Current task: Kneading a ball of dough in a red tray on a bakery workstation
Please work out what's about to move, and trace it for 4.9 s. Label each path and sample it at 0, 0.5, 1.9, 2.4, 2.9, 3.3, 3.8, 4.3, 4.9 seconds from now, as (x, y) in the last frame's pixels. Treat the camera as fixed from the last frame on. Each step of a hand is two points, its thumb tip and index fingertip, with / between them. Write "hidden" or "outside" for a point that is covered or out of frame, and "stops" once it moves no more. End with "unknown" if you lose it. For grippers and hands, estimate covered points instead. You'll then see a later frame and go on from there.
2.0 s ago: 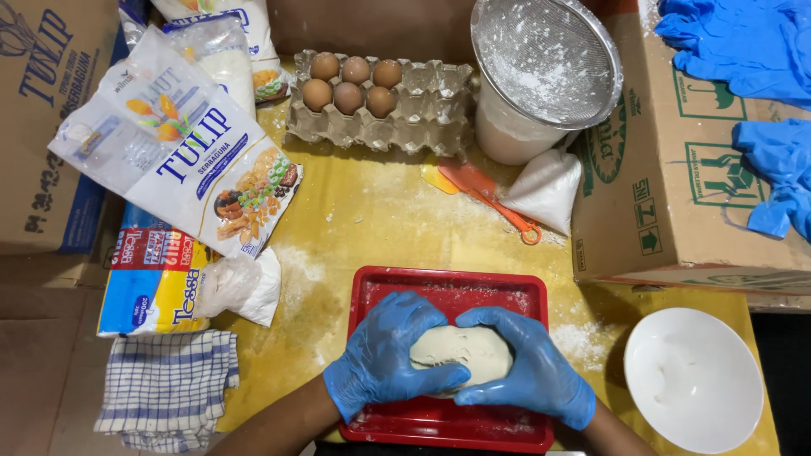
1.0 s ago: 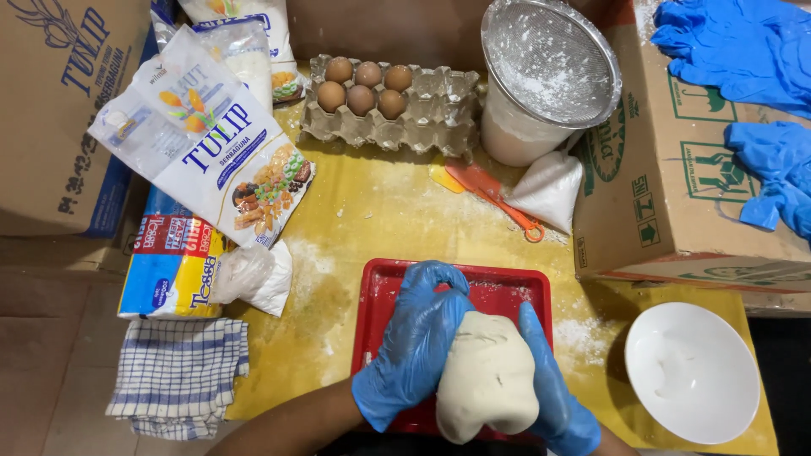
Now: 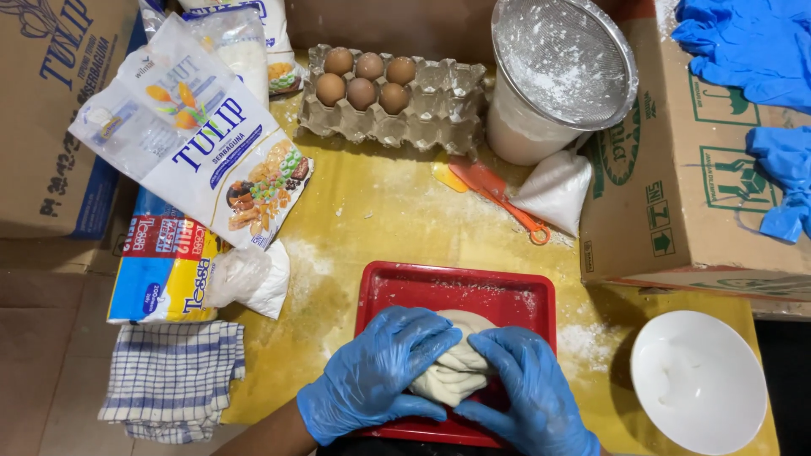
ball of white dough: (454, 358) (456, 359) (454, 362) (454, 361) (458, 357) (465, 356) (511, 429) (498, 405) (470, 391)
left hand: (450, 421)/(456, 336) (464, 412)/(438, 354) (468, 348)/(447, 333) (466, 367)/(457, 325) (496, 400)/(455, 330) (480, 383)/(453, 336) (490, 448)/(495, 409) (485, 364)/(500, 359) (421, 315)/(444, 297)
right hand: (457, 404)/(476, 342) (458, 391)/(463, 344) (463, 369)/(463, 335) (483, 365)/(476, 336) (439, 394)/(455, 308) (455, 394)/(463, 325) (551, 354)/(482, 321) (520, 348)/(498, 326) (509, 421)/(490, 340)

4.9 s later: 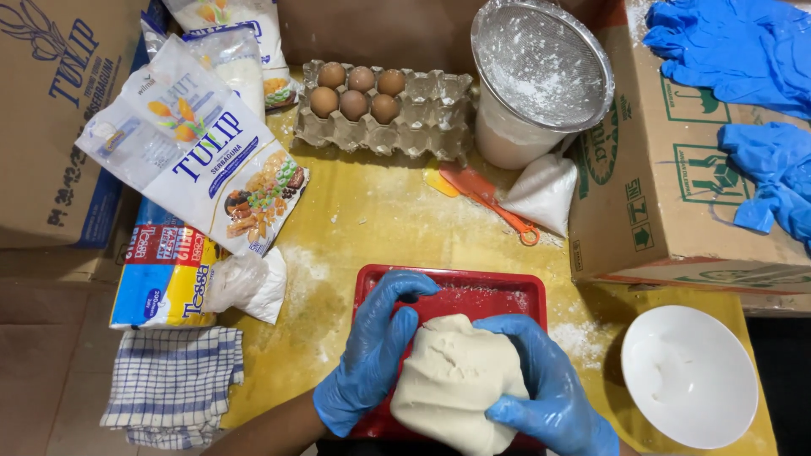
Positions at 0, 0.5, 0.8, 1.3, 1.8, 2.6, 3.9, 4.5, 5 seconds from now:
ball of white dough: (459, 384) (435, 357) (439, 354) (449, 354) (454, 355) (452, 350) (449, 351) (454, 345) (459, 353)
left hand: (408, 310)/(432, 294) (441, 409)/(437, 315) (453, 386)/(446, 329) (453, 359)/(438, 347) (454, 368)/(429, 349) (442, 399)/(450, 321) (449, 409)/(445, 318) (451, 403)/(454, 320) (454, 388)/(446, 333)
right hand: (495, 410)/(479, 335) (449, 381)/(446, 344) (448, 372)/(454, 319) (462, 363)/(461, 338) (465, 391)/(460, 337) (461, 353)/(469, 308) (430, 385)/(449, 315) (443, 376)/(459, 319) (463, 371)/(461, 332)

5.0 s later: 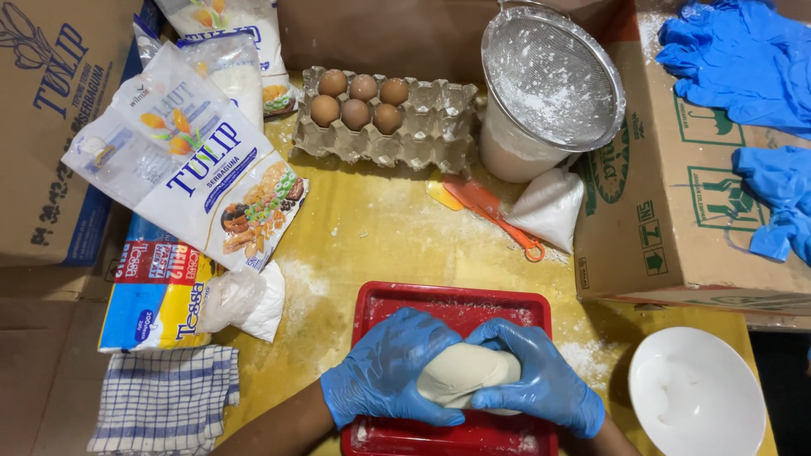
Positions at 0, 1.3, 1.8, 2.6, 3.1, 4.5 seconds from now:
ball of white dough: (466, 376) (498, 445) (496, 422) (458, 377) (458, 385) (458, 374)
left hand: (461, 413)/(453, 355) outside/(509, 385) (388, 385)/(411, 300) (439, 390)/(444, 371) (454, 448)/(446, 374) (474, 414)/(469, 341)
right hand: (472, 398)/(467, 353) (529, 433)/(468, 348) (539, 432)/(509, 381) (468, 400)/(469, 361) (457, 426)/(470, 366) (484, 387)/(478, 366)

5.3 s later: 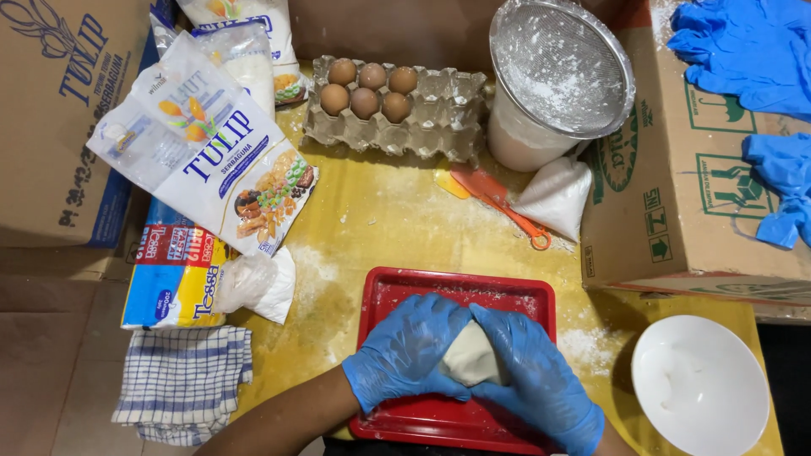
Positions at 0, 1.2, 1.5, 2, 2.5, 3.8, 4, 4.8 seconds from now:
ball of white dough: (469, 355) (504, 419) (494, 392) (464, 364) (474, 369) (463, 366) stops
left hand: (472, 390)/(462, 325) (469, 408)/(506, 344) (425, 361)/(450, 302) (463, 421)/(457, 322) (470, 372)/(461, 350) (469, 370)/(438, 352) (469, 361)/(437, 353) (469, 376)/(459, 341)
right hand: (466, 384)/(478, 312) (509, 432)/(449, 340) (485, 434)/(497, 329) (463, 405)/(474, 328) (473, 377)/(476, 340) (449, 392)/(467, 348) (457, 378)/(471, 352) (488, 396)/(474, 323)

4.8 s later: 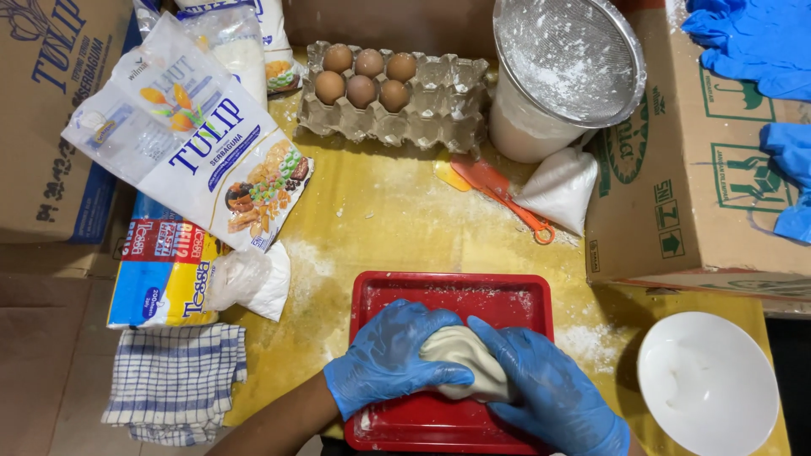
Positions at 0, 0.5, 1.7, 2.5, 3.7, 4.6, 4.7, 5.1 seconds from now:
ball of white dough: (464, 362) (470, 356) (477, 383) (480, 385) (464, 355) (459, 349) (458, 350) (460, 360)
left hand: (469, 375)/(459, 339) (472, 374)/(459, 308) (465, 358)/(467, 345) (478, 316)/(481, 338) (457, 380)/(442, 351) (467, 384)/(459, 323) (464, 374)/(459, 326) (467, 367)/(448, 350)
right hand: (488, 395)/(475, 320) (483, 389)/(486, 309) (504, 362)/(483, 336) (544, 339)/(471, 308) (471, 378)/(477, 343) (440, 391)/(465, 313) (441, 388)/(470, 334) (443, 389)/(471, 357)

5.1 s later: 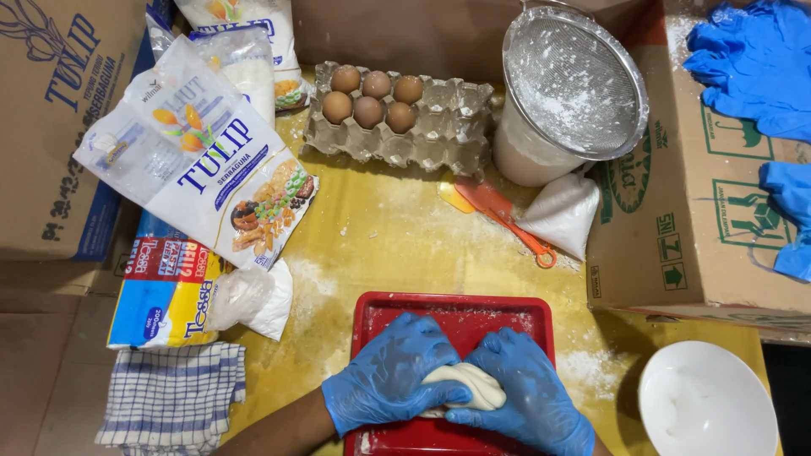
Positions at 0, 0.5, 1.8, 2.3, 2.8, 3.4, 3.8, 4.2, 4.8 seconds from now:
ball of white dough: (461, 386) (461, 384) (461, 387) (461, 389) (460, 391) (465, 384) (468, 382) (477, 444) (504, 451)
left hand: (469, 396)/(449, 375) (463, 378)/(449, 369) (465, 369)/(460, 359) (467, 385)/(456, 361) (484, 442)/(459, 350) (492, 416)/(455, 356) (486, 406)/(453, 362) (456, 442)/(458, 412) (480, 442)/(493, 404)
right hand: (445, 415)/(471, 381) (455, 402)/(459, 346) (479, 348)/(474, 342) (478, 346)/(473, 336) (463, 436)/(465, 347) (446, 402)/(464, 349) (454, 407)/(467, 357) (531, 455)/(486, 377) (565, 428)/(491, 322)

